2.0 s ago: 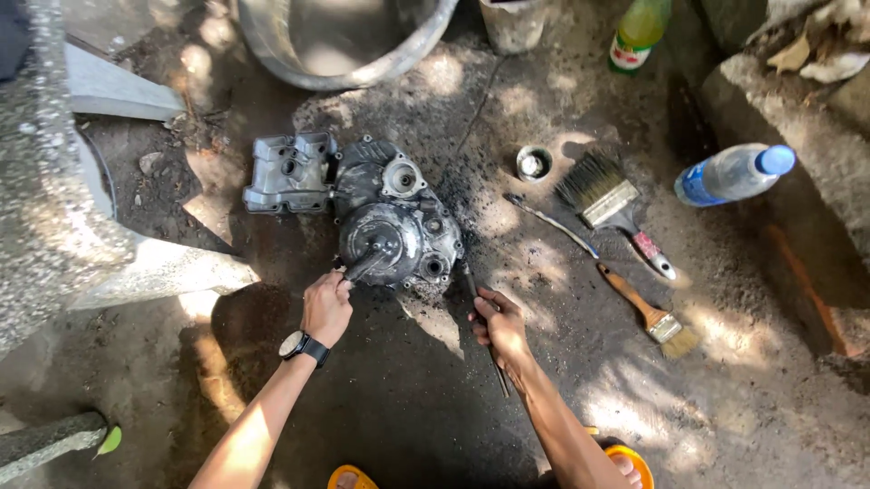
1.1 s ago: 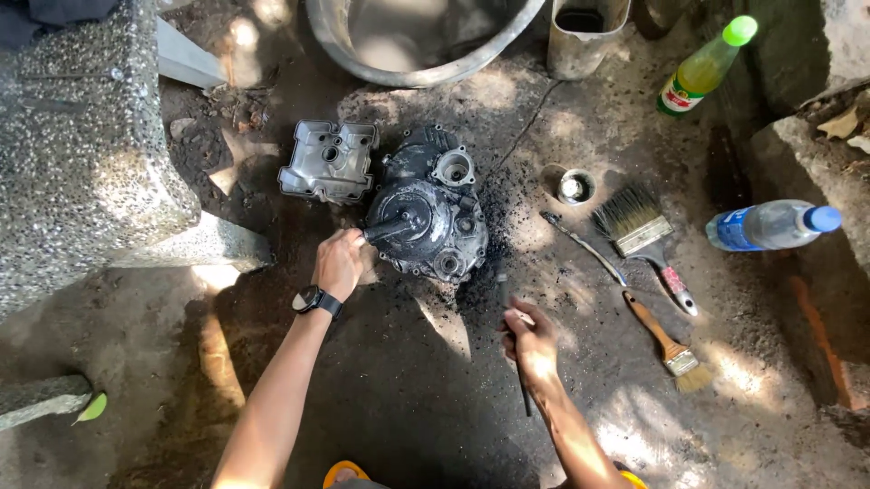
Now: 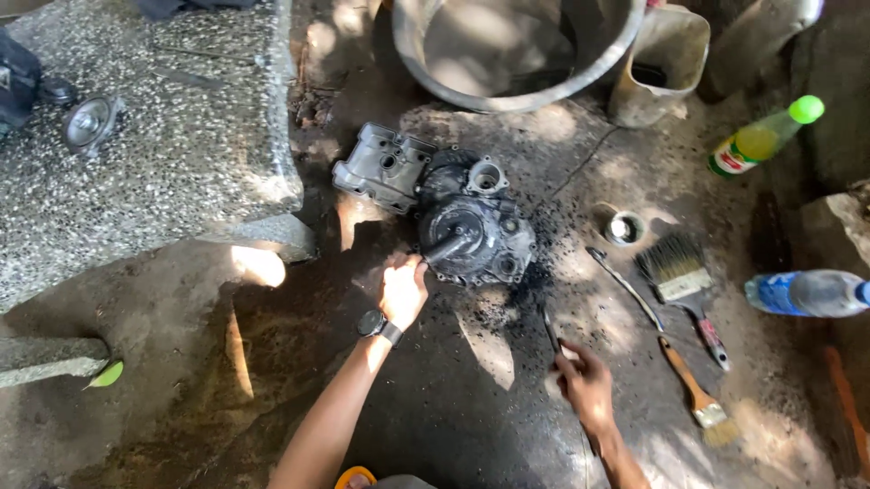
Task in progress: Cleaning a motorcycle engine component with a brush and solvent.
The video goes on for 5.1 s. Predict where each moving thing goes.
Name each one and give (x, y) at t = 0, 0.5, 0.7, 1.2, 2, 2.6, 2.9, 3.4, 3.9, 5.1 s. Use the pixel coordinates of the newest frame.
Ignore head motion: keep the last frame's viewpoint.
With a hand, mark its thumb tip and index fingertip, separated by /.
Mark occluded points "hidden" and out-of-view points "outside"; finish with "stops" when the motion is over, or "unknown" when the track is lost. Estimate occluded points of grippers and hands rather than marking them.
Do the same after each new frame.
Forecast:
long thin metal scraper rod: (567, 374) (550, 316) (578, 317) (563, 316) (538, 327) (535, 330) (543, 326) (547, 320) (559, 359) (516, 339)
left hand: (422, 264)/(418, 259) (425, 263)/(423, 264) (423, 260)/(423, 261) (424, 261)/(425, 263) (424, 258)/(423, 261) (429, 263)/(427, 267) (440, 269)/(436, 277) (451, 281)/(449, 289) (453, 277)/(450, 285) (486, 279)/(492, 291)
right hand: (559, 358)/(560, 341) (540, 314)/(537, 300) (538, 300)/(532, 289) (532, 298)/(527, 284) (520, 309)/(516, 303) (517, 303)/(515, 296) (530, 295)/(528, 285) (533, 298)/(534, 291) (545, 340)/(551, 322) (514, 314)/(514, 312)

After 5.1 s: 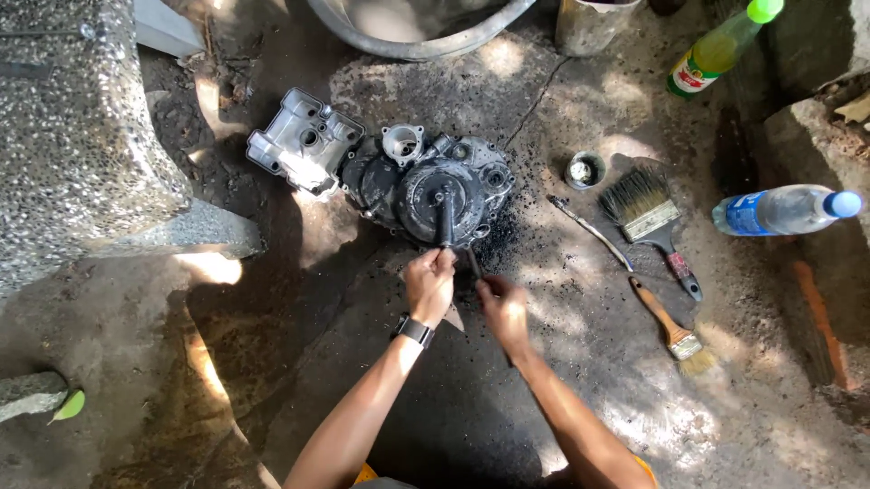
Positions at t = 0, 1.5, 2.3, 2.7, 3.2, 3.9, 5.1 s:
long thin metal scraper rod: (489, 307) (674, 254) (529, 305) (544, 340) stops
dirty toothbrush: (594, 231) (594, 231) (594, 231) (594, 231) (590, 231) (632, 189) (510, 233)
right hand: (483, 283)/(484, 280) (674, 247)/(678, 243) (519, 297)/(520, 272) (556, 325)/(563, 308) (605, 254)/(610, 245) (630, 188)/(628, 194) (518, 250)/(516, 239)

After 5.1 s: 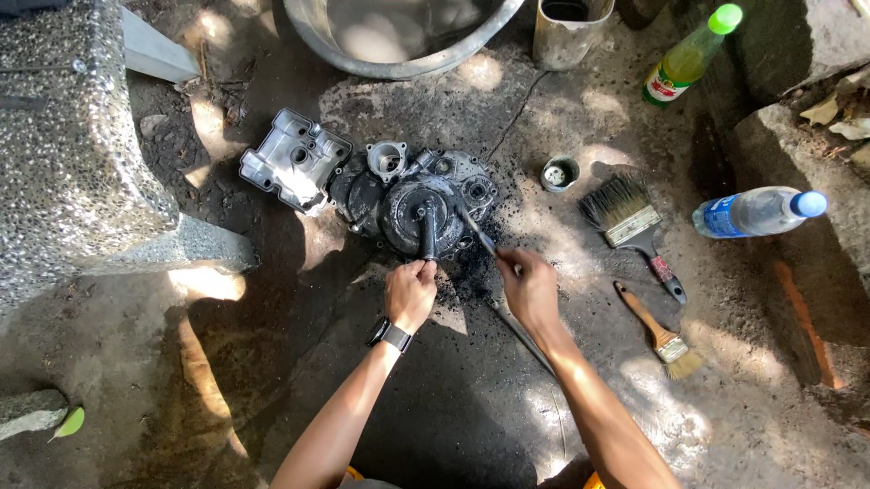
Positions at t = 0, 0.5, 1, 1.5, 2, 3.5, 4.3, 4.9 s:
dirty toothbrush: (489, 246) (483, 233) (488, 244) (491, 234) (454, 195) (590, 193) (591, 229) (488, 256)
right hand: (498, 262)/(495, 252) (493, 245)/(489, 239) (496, 251)/(497, 252) (510, 244)/(496, 235) (463, 191)/(452, 189) (592, 193)/(592, 195) (574, 225)/(570, 215) (493, 270)/(491, 265)

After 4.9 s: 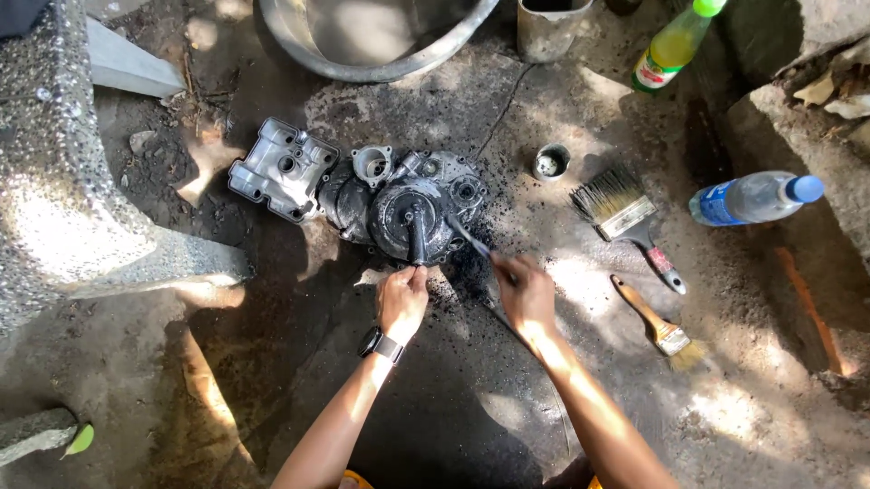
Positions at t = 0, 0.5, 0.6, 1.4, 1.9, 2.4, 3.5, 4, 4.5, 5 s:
grey metal engine clutch cover: (404, 208) (408, 207) (407, 207) (419, 216) (411, 215) (408, 215) (417, 216) (417, 218) (416, 214) (421, 212)
dirty toothbrush: (487, 253) (479, 224) (480, 238) (484, 283) (581, 188) (582, 183) (477, 237) (473, 261) (469, 278) (470, 261)
right hand: (493, 266)/(492, 261) (488, 238)/(487, 240) (489, 245)/(487, 248) (497, 303)/(492, 287) (586, 187)/(581, 190) (591, 180)/(583, 184) (488, 255)/(480, 250) (485, 284)/(476, 275) (477, 293)/(469, 287) (478, 281)/(474, 271)

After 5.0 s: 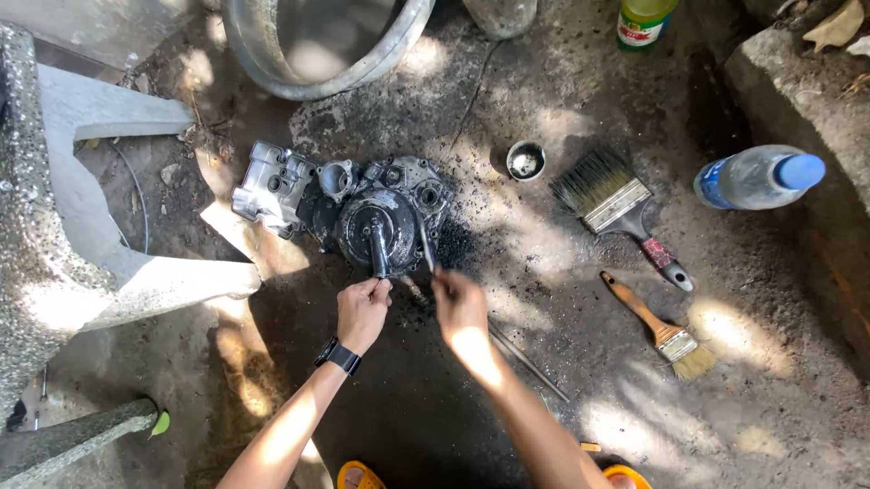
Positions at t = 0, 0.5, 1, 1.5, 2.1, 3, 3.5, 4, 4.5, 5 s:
dirty toothbrush: (431, 264) (452, 250) (430, 241) (428, 280) (422, 273) (569, 166) (564, 158) (477, 248) (461, 249) (463, 252)
left hand: (387, 280)/(385, 297) (386, 277)/(384, 293) (389, 274)/(386, 285) (390, 275)/(394, 282) stops
right hand: (439, 285)/(436, 274) (465, 269)/(459, 256) (444, 253)/(441, 254) (441, 295)/(431, 280) (438, 292)/(426, 273) (579, 171)/(583, 165) (574, 157)/(562, 153) (491, 260)/(487, 249) (470, 264)/(468, 257) (469, 266)/(469, 259)

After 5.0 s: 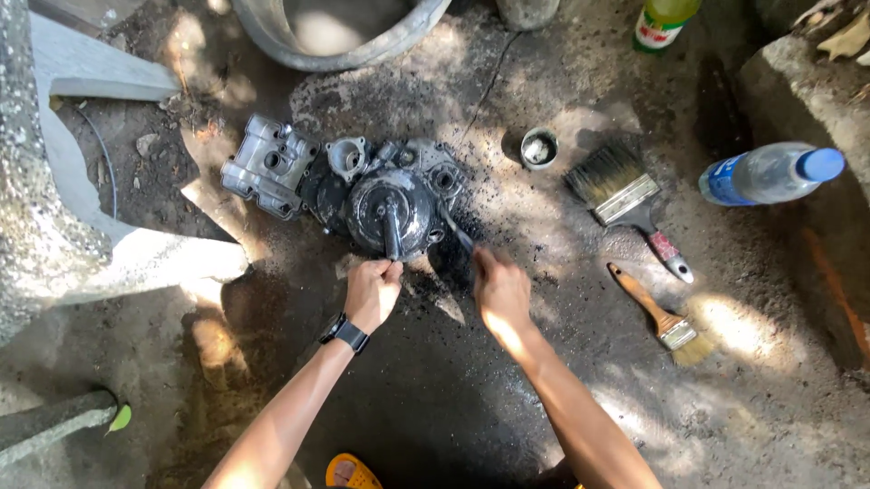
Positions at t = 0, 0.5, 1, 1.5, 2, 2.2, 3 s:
dirty toothbrush: (469, 244) (465, 246) (490, 269) (584, 162) (587, 164) (588, 162) (499, 192)
right hand: (475, 258)/(474, 251) (465, 266)/(464, 263) (490, 280)/(491, 275) (589, 159)/(586, 166) (592, 156)/(588, 163) (591, 162)/(588, 168) (510, 208)/(510, 198)

